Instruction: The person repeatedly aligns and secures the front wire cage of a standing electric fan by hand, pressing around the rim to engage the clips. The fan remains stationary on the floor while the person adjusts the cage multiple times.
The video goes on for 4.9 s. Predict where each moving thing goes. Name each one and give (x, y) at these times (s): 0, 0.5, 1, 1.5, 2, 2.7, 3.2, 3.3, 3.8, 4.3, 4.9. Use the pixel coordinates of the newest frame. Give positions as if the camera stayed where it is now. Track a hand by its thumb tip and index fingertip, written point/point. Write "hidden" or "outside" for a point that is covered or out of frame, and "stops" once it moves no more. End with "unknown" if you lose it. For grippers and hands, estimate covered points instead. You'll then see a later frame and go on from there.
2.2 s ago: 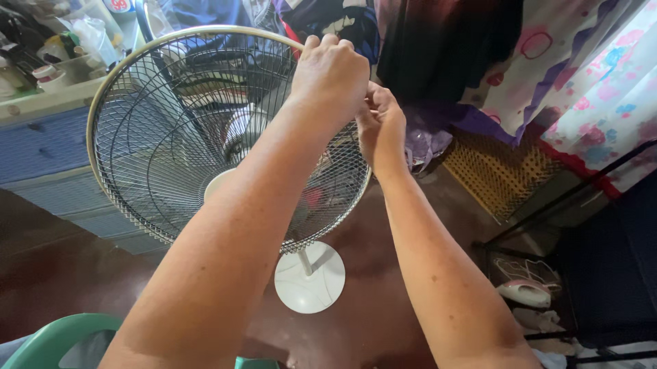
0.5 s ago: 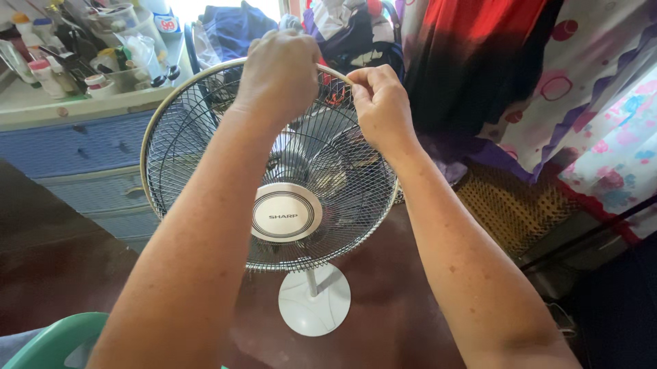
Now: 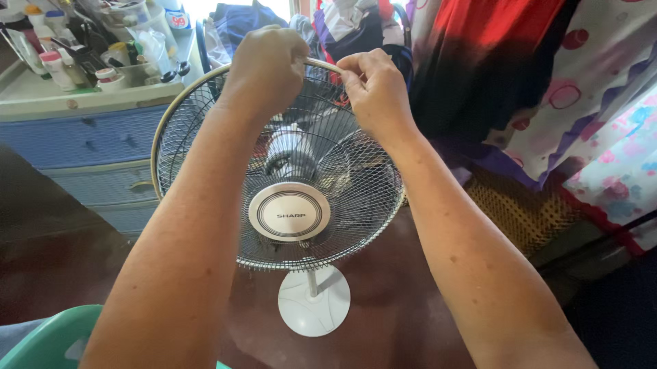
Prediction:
left hand: (298, 51)/(302, 52) (277, 47)/(284, 48) (258, 53)/(267, 50) (256, 54)/(264, 51) (260, 58)/(265, 51) (276, 86)/(273, 49) (279, 96)/(266, 49) (280, 97)/(262, 50) (286, 135)/(265, 91) (291, 190)/(285, 164) (281, 209)/(277, 190)
right hand: (345, 74)/(340, 68) (318, 66)/(313, 55) (321, 60)/(315, 47) (307, 58)/(298, 50) (299, 66)/(286, 53) (286, 101)/(279, 62) (293, 113)/(292, 63) (296, 113)/(297, 63) (298, 151)/(298, 114) (308, 198)/(297, 179) (311, 204)/(309, 188)

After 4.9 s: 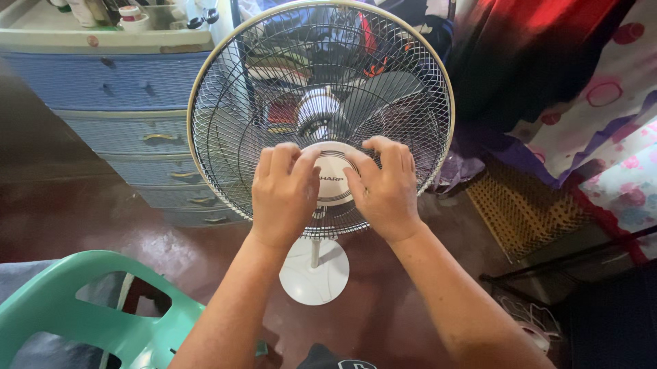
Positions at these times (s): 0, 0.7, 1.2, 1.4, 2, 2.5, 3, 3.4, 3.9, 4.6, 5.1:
left hand: (316, 171)/(317, 149) (299, 185)/(284, 165) (295, 198)/(286, 193) (286, 213)/(281, 214) (287, 237)/(284, 233) (296, 238)/(296, 227) (297, 235)/(296, 223) (299, 235)/(300, 223) (276, 239)/(265, 223) (290, 242)/(280, 236) (268, 239)/(263, 226)
right hand: (347, 170)/(349, 152) (357, 181)/(367, 167) (359, 201)/(364, 202) (357, 219)/(356, 223) (357, 234)/(351, 234) (348, 238)/(347, 232) (337, 236)/(334, 224) (338, 232)/(332, 228) (364, 232)/(364, 220) (360, 226)/(363, 226) (423, 128)/(432, 119)

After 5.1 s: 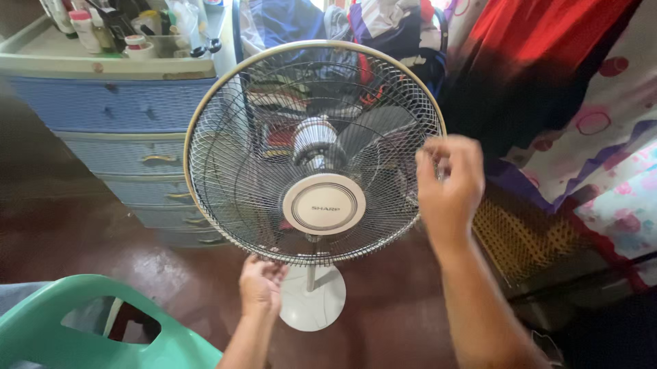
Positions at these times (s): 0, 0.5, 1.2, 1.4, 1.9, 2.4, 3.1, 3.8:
left hand: (267, 262)/(262, 248) (296, 260)/(292, 245) (321, 137)/(322, 131) (326, 59)/(322, 41) (322, 44)/(329, 40) (322, 43)/(329, 39) (332, 46)/(329, 39) (341, 47)/(329, 43)
right hand: (421, 156)/(430, 148) (406, 59)/(410, 48) (363, 56)/(365, 39) (359, 55)/(357, 45) (349, 46)/(349, 42) (348, 45)/(352, 44) (356, 56)/(359, 50) (362, 55)/(364, 52)

